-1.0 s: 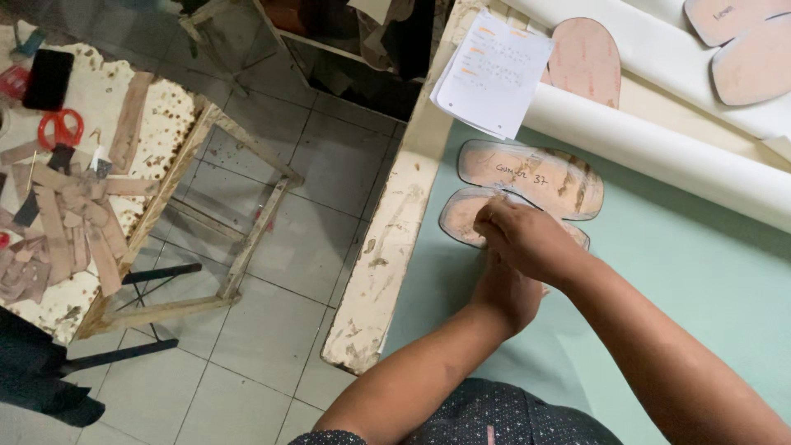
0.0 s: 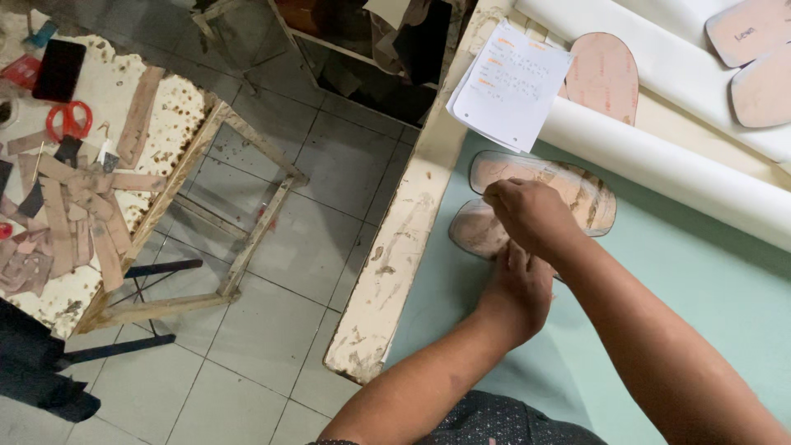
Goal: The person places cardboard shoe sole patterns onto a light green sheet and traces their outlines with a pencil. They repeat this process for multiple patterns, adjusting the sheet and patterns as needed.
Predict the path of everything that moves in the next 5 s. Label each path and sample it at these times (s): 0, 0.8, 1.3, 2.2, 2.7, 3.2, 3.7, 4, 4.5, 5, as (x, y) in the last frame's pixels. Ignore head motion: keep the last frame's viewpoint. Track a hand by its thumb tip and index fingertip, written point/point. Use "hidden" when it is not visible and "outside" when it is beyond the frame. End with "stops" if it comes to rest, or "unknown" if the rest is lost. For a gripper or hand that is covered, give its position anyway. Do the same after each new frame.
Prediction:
joined cardboard sole pattern marked 37: (534, 210) (534, 210) (534, 210) (534, 210) (534, 210) (534, 210) (534, 210) (534, 210) (534, 210) (566, 261)
thin pencil: (494, 189) (559, 181) (600, 176) (613, 261) (558, 275) (469, 242) (538, 211) (527, 208) (612, 250) (680, 282)
left hand: (543, 288)/(540, 258) (534, 258)/(533, 229) (541, 246)/(537, 222) (531, 261)/(536, 226) (534, 228)/(527, 227) (523, 200)/(522, 226) (516, 254)/(514, 244) (509, 251)/(511, 242) (510, 253)/(515, 246) (511, 269)/(515, 231)
right hand: (491, 200)/(490, 197) (487, 152)/(485, 149) (600, 179)/(602, 175) (611, 268)/(612, 259) (559, 281)/(558, 272) (469, 256)/(464, 246) (555, 220)/(552, 213) (539, 213)/(536, 207) (614, 247)/(601, 246) (603, 318)/(601, 317)

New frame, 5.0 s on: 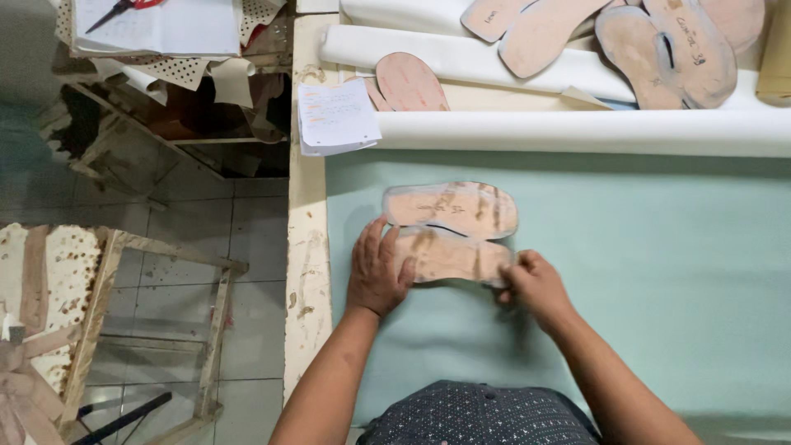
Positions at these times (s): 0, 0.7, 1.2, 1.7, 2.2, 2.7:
joined cardboard sole pattern marked 37: (450, 234) (537, 203) stops
thin pencil: (544, 210) (630, 212) (615, 159) (600, 105) (621, 136) (618, 233)
white roll of green-faced sheet: (575, 131) (575, 131) (545, 122) (533, 111) (543, 120) (546, 123)
left hand: (409, 260)/(395, 228) (492, 270)/(476, 230) (490, 273)/(476, 235) (491, 272)/(478, 234) (487, 268)/(470, 235) (482, 259)/(470, 237)
right hand: (508, 267)/(509, 267) (605, 206)/(618, 203) (603, 141)/(609, 95) (601, 113)/(606, 93) (606, 144)/(619, 127) (590, 253)/(608, 219)

